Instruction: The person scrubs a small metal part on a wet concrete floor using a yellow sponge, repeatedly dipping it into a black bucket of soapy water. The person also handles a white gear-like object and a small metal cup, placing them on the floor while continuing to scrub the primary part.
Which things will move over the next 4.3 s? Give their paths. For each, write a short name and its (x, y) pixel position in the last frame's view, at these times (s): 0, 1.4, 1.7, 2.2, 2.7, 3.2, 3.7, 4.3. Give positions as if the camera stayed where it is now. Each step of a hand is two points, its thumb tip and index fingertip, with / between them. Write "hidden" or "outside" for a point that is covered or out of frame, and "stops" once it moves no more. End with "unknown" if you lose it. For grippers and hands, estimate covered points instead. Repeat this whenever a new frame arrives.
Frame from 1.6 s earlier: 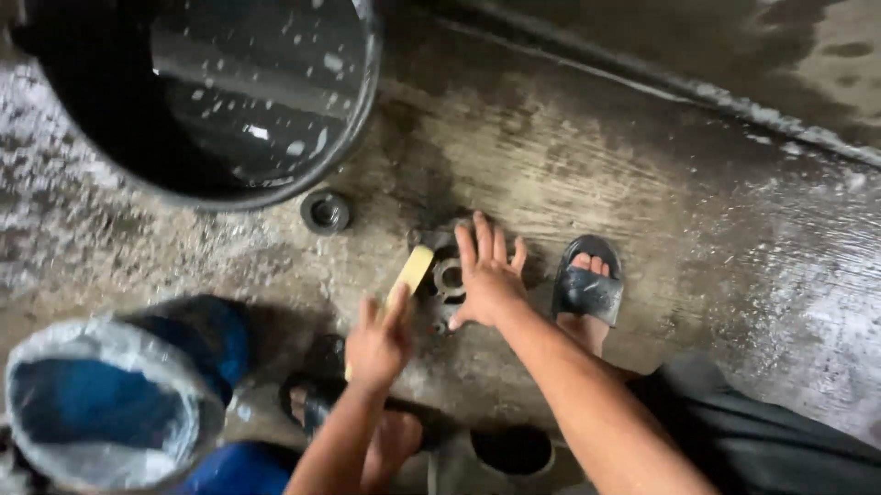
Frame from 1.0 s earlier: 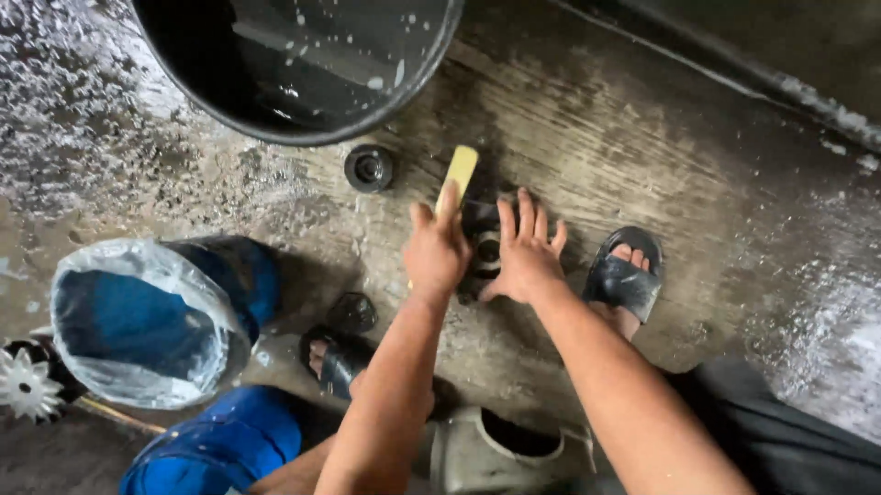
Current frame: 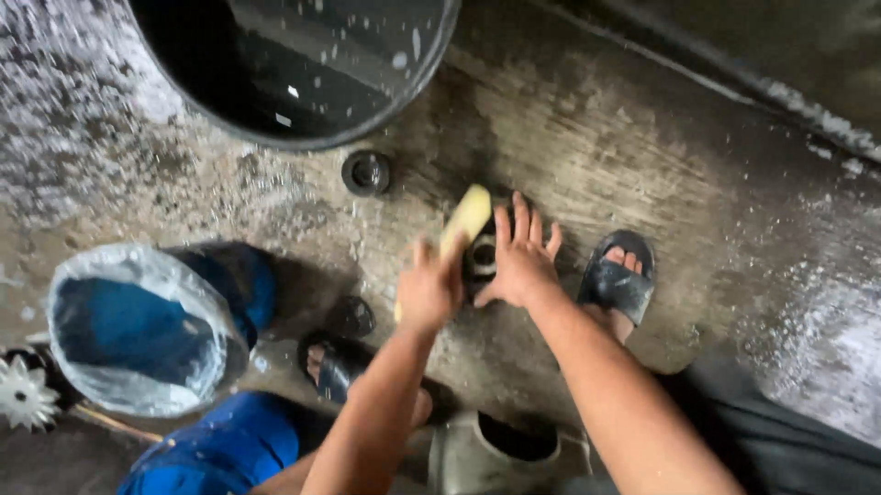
yellow long-handled scrub brush: (449, 245) (443, 256) (461, 210) (447, 213) (441, 252) (440, 280) (424, 294) (448, 221)
left hand: (456, 270)/(464, 233) (450, 277)/(460, 239) (474, 224)/(484, 183) (457, 230)/(455, 196) (447, 285)/(448, 248) (447, 299)/(450, 268) (428, 319)/(437, 276) (457, 236)/(461, 199)

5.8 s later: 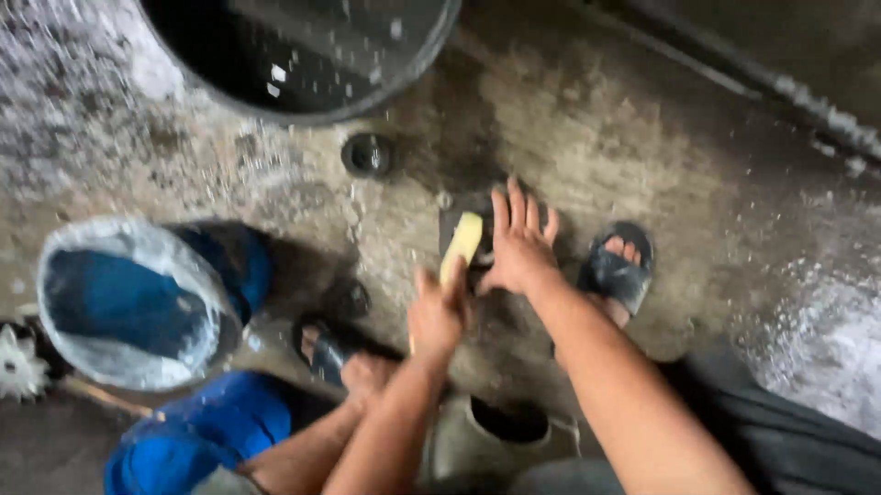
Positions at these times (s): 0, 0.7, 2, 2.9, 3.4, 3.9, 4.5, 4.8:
yellow long-handled scrub brush: (452, 269) (448, 220) (437, 273) (392, 192) (392, 192) (391, 187) (444, 229) (436, 223)
left hand: (460, 297)/(461, 258) (460, 235)/(467, 197) (442, 287)/(448, 251) (343, 14)/(341, 27) (462, 204)/(454, 205) (408, 219)/(386, 177) (446, 261)/(431, 227) (441, 241)/(426, 210)
right hand: (482, 293)/(498, 194) (472, 294)/(494, 193) (475, 295)/(493, 194) (458, 242)/(482, 190) (470, 209)/(474, 185) (458, 218)/(468, 187) (486, 208)/(483, 192) (484, 208)/(481, 190)

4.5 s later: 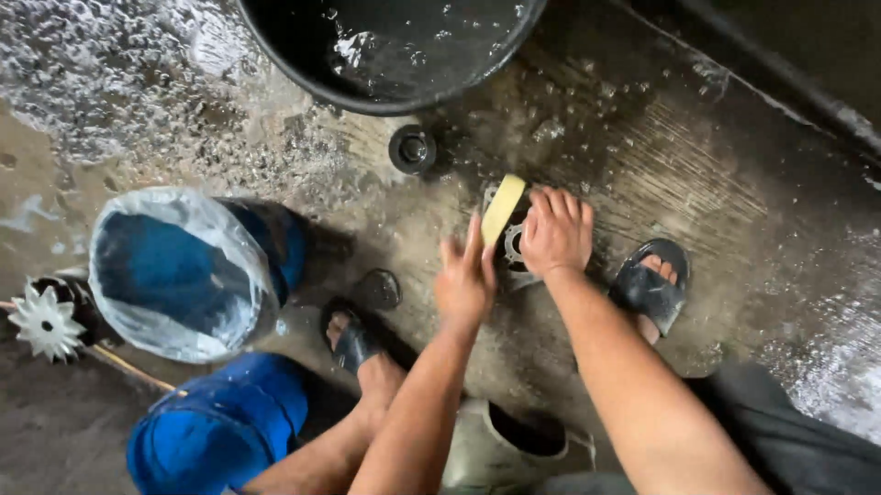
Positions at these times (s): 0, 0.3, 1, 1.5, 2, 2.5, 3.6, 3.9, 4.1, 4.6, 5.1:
yellow long-handled scrub brush: (489, 231) (482, 224) (460, 259) (470, 250) (483, 221) (499, 203) (466, 257) (495, 222) (452, 322) (473, 316) (487, 274)
left hand: (487, 263)/(475, 228) (483, 243)/(472, 211) (472, 272)/(461, 239) (474, 265)/(469, 235) (485, 243)/(476, 214) (498, 226)/(489, 198) (472, 266)/(470, 238) (498, 247)/(490, 215) (460, 324)/(452, 294) (480, 323)/(469, 294) (490, 284)/(483, 259)
right hand: (529, 215)/(528, 199) (527, 214)/(525, 196) (533, 215)/(537, 195) (535, 212)/(542, 194) (530, 209)/(537, 191) (528, 214)/(534, 197) (542, 205)/(545, 189) (535, 213)/(540, 193) (539, 209)/(544, 187) (515, 267)/(528, 237) (513, 293)/(521, 205)

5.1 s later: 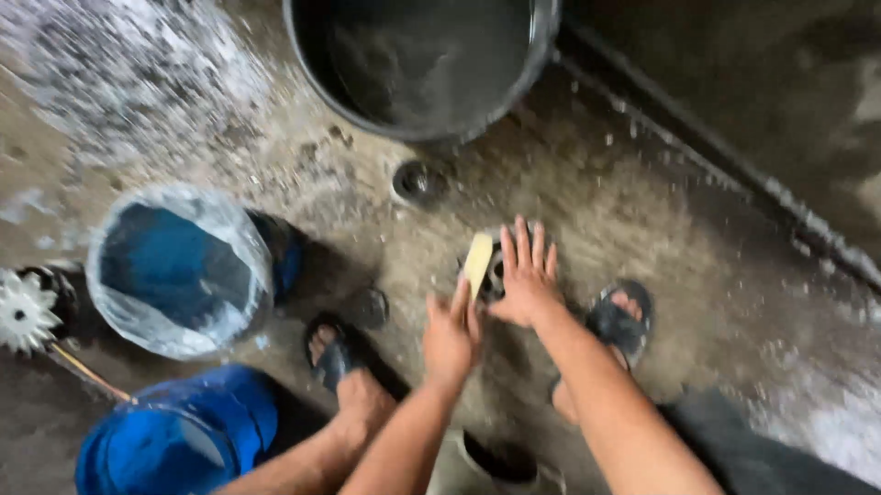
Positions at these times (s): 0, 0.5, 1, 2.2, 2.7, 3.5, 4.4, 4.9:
yellow long-handled scrub brush: (469, 283) (467, 269) (479, 216) (461, 276) (173, 266) (212, 262) (217, 263) (442, 314)
gray metal alternator housing: (504, 267) (504, 244) (509, 242) (515, 220) (512, 247) (510, 273) (504, 269) (501, 262)
left hand: (471, 293)/(466, 270) (475, 290)/(470, 265) (489, 227)/(486, 202) (464, 293)/(466, 266) (200, 285)/(174, 271) (212, 279)/(206, 279) (231, 295)/(219, 279) (444, 337)/(425, 299)
right hand: (491, 305)/(505, 224) (488, 295)/(517, 217) (496, 283)/(518, 209) (501, 268)/(533, 193) (505, 247)/(552, 219) (507, 297)/(520, 268) (499, 324)/(533, 245) (491, 317)/(527, 226)

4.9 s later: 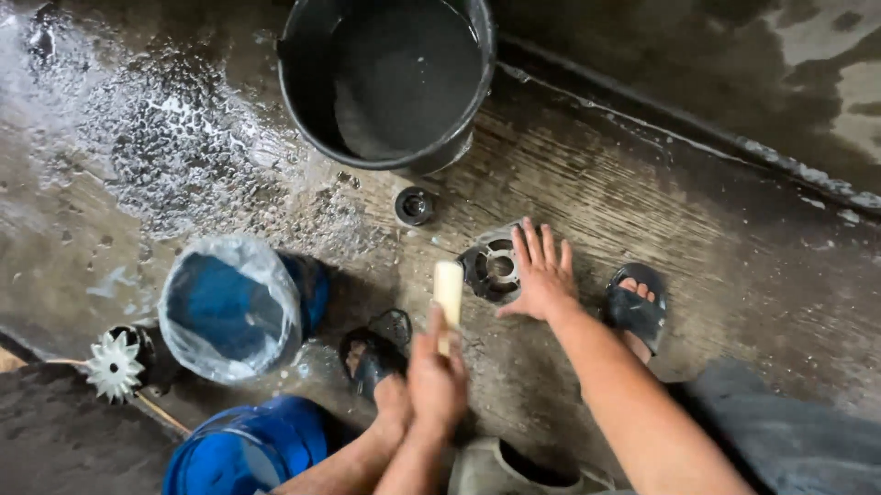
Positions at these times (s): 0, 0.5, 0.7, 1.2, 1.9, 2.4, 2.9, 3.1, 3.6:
yellow long-handled scrub brush: (446, 318) (487, 300) (487, 253) (482, 279) (477, 249) (476, 241) (466, 242) (460, 250) (483, 234)
gray metal alternator housing: (498, 265) (501, 267) (499, 266) (500, 263) (498, 273) (507, 227) (503, 241) (496, 244) (505, 248)
left hand: (450, 337)/(429, 307) (496, 313)/(488, 291) (496, 276)/(489, 249) (489, 319)/(478, 275) (489, 263)/(480, 236) (481, 293)/(473, 257) (469, 276)/(467, 242) (473, 278)/(469, 240) (494, 260)/(483, 230)
right hand: (498, 318)/(516, 230) (513, 311)/(514, 227) (522, 295)/(515, 233) (511, 300)/(517, 226) (525, 294)/(518, 231) (497, 286)/(536, 214) (498, 285)/(531, 213) (506, 296)/(529, 219) (502, 296)/(531, 221)

